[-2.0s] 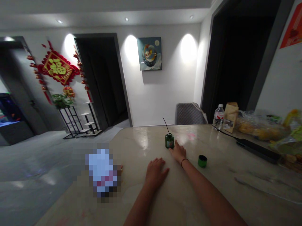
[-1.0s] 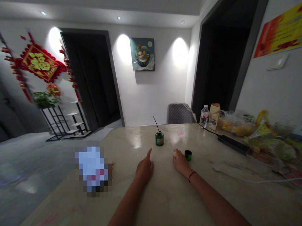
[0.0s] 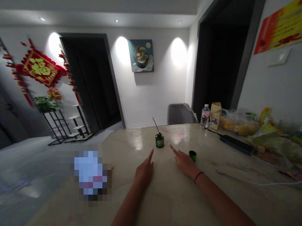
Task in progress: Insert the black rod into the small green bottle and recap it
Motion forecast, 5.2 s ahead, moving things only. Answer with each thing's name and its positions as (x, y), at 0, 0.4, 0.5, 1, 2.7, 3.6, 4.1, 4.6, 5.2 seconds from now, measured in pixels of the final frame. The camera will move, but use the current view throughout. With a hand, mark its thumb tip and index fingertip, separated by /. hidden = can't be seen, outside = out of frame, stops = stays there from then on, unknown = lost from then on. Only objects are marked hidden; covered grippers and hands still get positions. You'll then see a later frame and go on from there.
small green glass bottle: (159, 141) (159, 141) (159, 141) (159, 141) (159, 141) (159, 141) (157, 143) (160, 155) (159, 160)
shiny green bottle cap: (193, 156) (193, 156) (193, 156) (193, 156) (193, 156) (193, 156) (193, 156) (193, 156) (175, 150)
thin black rod with short white stick: (156, 126) (156, 126) (156, 126) (157, 125) (176, 156) (178, 160) stops
left hand: (152, 163)/(152, 151) (147, 160)/(147, 165) (147, 160)/(147, 166) (147, 160)/(147, 165) (143, 161)/(141, 167) (142, 162)/(142, 168) (144, 161)/(144, 166) (147, 159)/(145, 164) (163, 161)/(157, 155)
right hand: (178, 157)/(171, 146) (162, 134)/(164, 131) (160, 133)/(162, 128) (158, 132)/(158, 133) (170, 150)/(172, 149) (160, 140)/(164, 132) (154, 146)/(158, 137) (157, 164)/(160, 152) (189, 156)/(185, 150)

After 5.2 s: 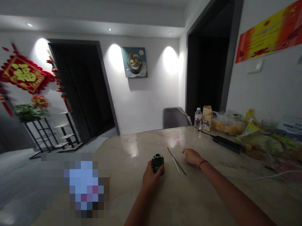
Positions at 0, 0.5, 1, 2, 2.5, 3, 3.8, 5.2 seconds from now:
shiny green bottle cap: (172, 154) (158, 149) (160, 151) (158, 153) (158, 155) (158, 155) (159, 155) hidden
left hand: (161, 166)/(155, 160) (163, 172)/(157, 161) (163, 173)/(157, 161) unknown
right hand: (186, 158)/(182, 153) (160, 143)/(159, 146) (158, 148)/(157, 146) (158, 159)/(154, 147) (161, 150)/(158, 147) (167, 144)/(166, 147) (166, 146)/(164, 148) (175, 165)/(174, 161)

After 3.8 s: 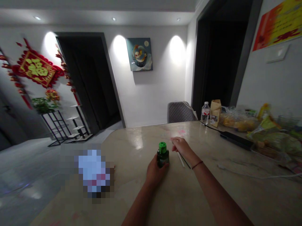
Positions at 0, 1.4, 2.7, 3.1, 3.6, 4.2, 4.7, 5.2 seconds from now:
small green glass bottle: (163, 159) hidden (162, 156) (162, 155) (161, 154) (162, 151) stops
shiny green bottle cap: (162, 148) hidden (161, 145) (161, 144) (160, 143) (161, 140) stops
thin black rod with short white stick: (182, 157) (179, 156) (175, 156) (174, 157) stops
right hand: (170, 139)/(168, 141) (178, 158)/(178, 154) (176, 156)/(173, 153) (173, 157)/(172, 155) (171, 153)/(171, 153) (170, 156)/(169, 155) (168, 156)/(166, 150) (170, 156)/(168, 156)

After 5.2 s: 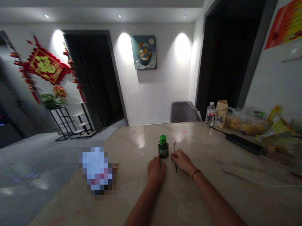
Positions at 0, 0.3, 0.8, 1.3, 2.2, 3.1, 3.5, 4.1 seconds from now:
left hand: (162, 164)/(160, 155) (162, 164)/(160, 156) (162, 164)/(160, 156) (158, 159)/(158, 164) (154, 173)/(153, 180) (155, 171)/(153, 180) (155, 171)/(153, 179) (151, 172)/(150, 179)
right hand: (172, 157)/(171, 156) (173, 157)/(171, 156) (174, 155)/(172, 155) (181, 161)/(180, 160) (186, 166)/(187, 170) (185, 165)/(185, 170) (187, 164)/(187, 169) (184, 164)/(186, 170)

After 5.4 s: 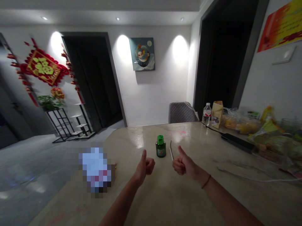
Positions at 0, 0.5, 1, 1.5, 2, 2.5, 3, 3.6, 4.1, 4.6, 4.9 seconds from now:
small green glass bottle: (161, 149) (161, 149) (161, 149) (160, 151) (161, 159) (160, 163) (157, 165) (157, 166) (157, 167) (155, 164) (153, 157)
shiny green bottle cap: (160, 139) (160, 139) (160, 139) (160, 141) (161, 147) (161, 151) (160, 152) (159, 155) (158, 156) (156, 155) (160, 149)
left hand: (148, 152)/(149, 169) (148, 155)/(150, 175) (148, 164)/(148, 157) (151, 165)/(153, 165) (151, 165)/(153, 164) (167, 169)/(154, 153) (166, 168)/(156, 157) (166, 169)/(158, 160) (166, 167)/(159, 161) (162, 166)/(155, 157) (158, 160)/(154, 151)
right hand: (176, 150)/(180, 168) (185, 149)/(188, 167) (169, 145)/(168, 142) (157, 144)/(160, 142) (158, 151)/(161, 148) (156, 156)/(163, 154) (154, 151)/(161, 154) (153, 155)/(161, 155) (152, 160)/(158, 157) (151, 159)/(157, 156) (156, 150)/(159, 150)

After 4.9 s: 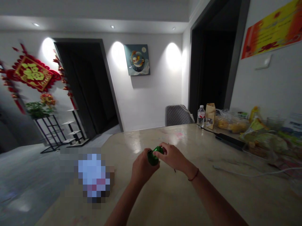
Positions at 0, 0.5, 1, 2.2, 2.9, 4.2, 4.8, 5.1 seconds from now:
small green glass bottle: (152, 160) (154, 170) (154, 173) (155, 166) (153, 160) (155, 164) (156, 170) (156, 170)
shiny green bottle cap: (159, 151) (160, 155) (161, 157) (160, 157) (158, 152) (158, 155) (165, 145) (176, 141)
left hand: (157, 163)/(153, 154) (162, 170)/(159, 158) (164, 173)/(159, 161) (162, 171)/(155, 161) (162, 165)/(154, 156) (163, 170)/(154, 161) (166, 171)/(158, 161) (166, 170)/(157, 161)
right hand: (155, 153)/(158, 153) (155, 152)/(161, 155) (158, 156)/(157, 156) (158, 156)/(159, 145) (160, 152)/(154, 145) (159, 153)/(158, 145) (167, 142)/(169, 141) (175, 143)/(178, 142)

